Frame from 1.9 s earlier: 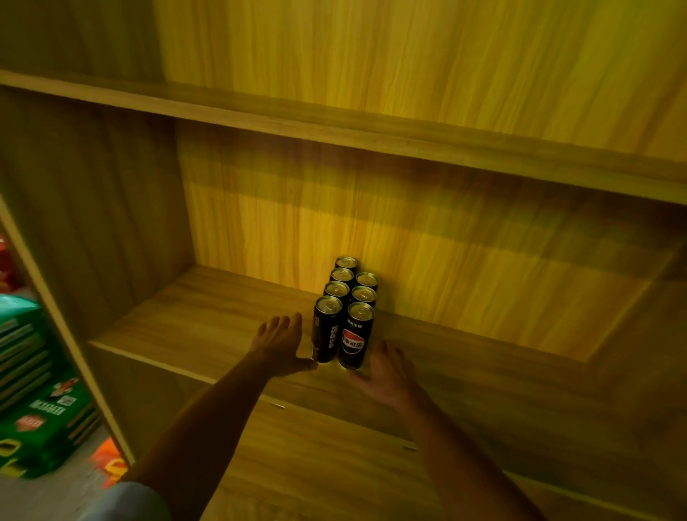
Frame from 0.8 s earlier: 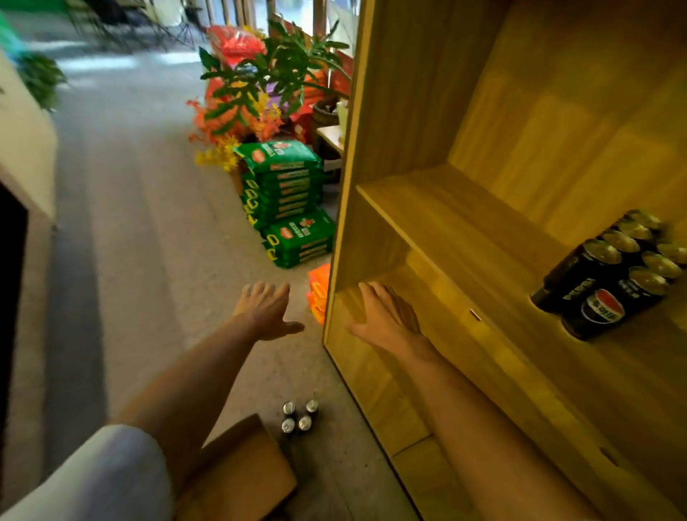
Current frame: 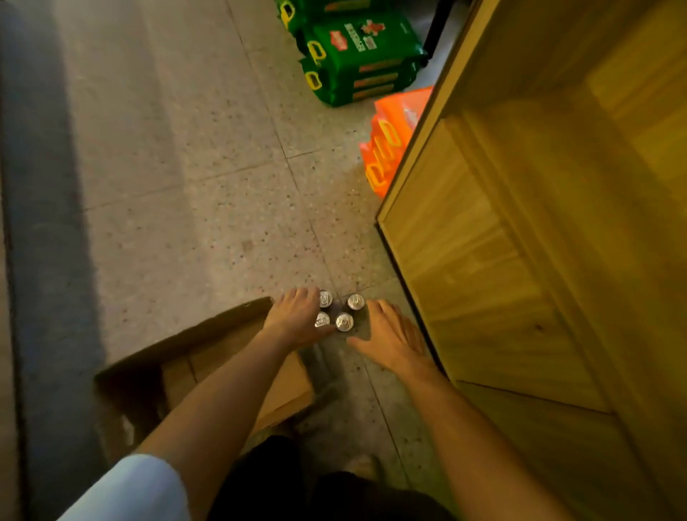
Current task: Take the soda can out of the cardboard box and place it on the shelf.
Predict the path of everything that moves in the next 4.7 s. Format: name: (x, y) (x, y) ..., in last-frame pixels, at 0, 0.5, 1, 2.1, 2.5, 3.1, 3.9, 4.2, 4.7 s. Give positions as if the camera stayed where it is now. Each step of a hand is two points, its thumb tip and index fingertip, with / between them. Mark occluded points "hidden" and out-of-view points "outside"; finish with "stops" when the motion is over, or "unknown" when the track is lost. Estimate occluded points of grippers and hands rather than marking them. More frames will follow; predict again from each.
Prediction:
black Pepsi can: (322, 321) (322, 321) (324, 323) (379, 282) hidden hidden hidden hidden hidden
black Pepsi can: (343, 324) (343, 324) (343, 325) (463, 302) hidden hidden hidden hidden hidden
left hand: (337, 324)/(316, 296) (325, 338)/(312, 316) (327, 332)/(318, 314) (394, 318)/(384, 263) unknown
right hand: (347, 337)/(367, 304) (338, 340)/(357, 318) (334, 331)/(348, 320) (433, 317)/(467, 292) unknown

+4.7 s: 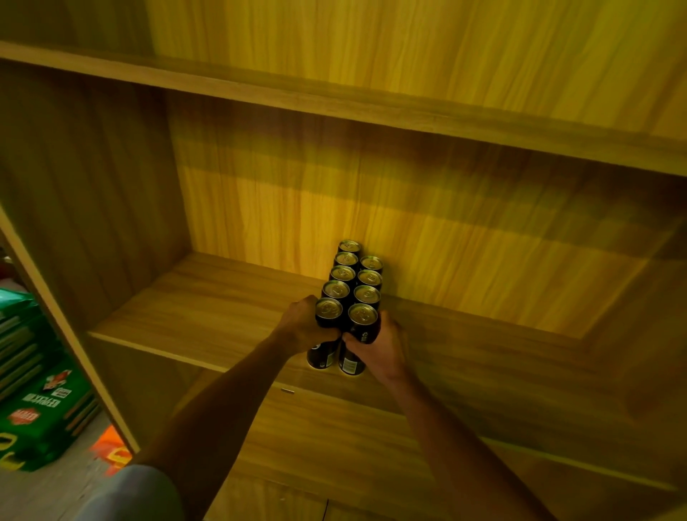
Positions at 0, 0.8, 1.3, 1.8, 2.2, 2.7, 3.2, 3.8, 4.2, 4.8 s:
black Pepsi can: outside outside outside outside outside outside outside outside outside (170, 417)
black Pepsi can: outside outside outside outside outside outside outside outside outside (239, 409)
left hand: (340, 334)/(338, 319) (331, 385)/(312, 303) (301, 371)/(271, 294) (116, 508)/(38, 450) outside outside outside outside outside (188, 423)/(182, 396)
right hand: (342, 338)/(366, 319) (356, 375)/(400, 309) (308, 353)/(339, 281) (151, 466)/(163, 375) outside/(120, 506) outside outside outside outside (214, 428)/(228, 393)

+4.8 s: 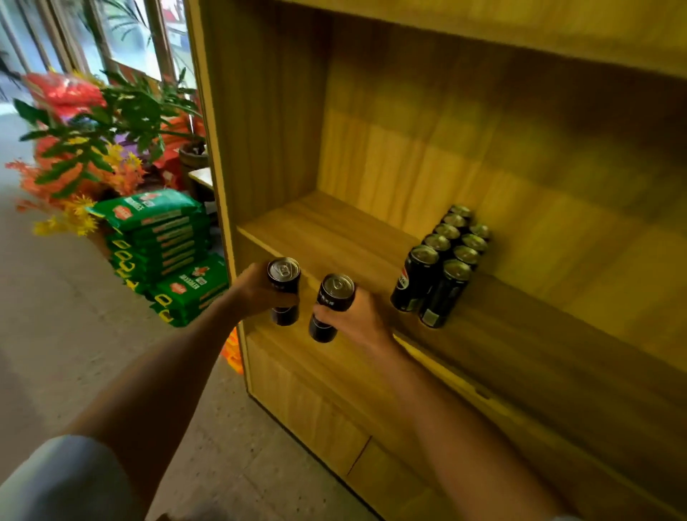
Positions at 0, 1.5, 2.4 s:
black Pepsi can: (283, 291) (402, 292) (402, 292)
black Pepsi can: (331, 307) (432, 308) (431, 308)
left hand: (294, 303)/(294, 281) (411, 308)/(404, 276) (406, 320)/(392, 241)
right hand: (311, 311)/(325, 293) (410, 298)/(447, 290) (408, 302)/(451, 299)

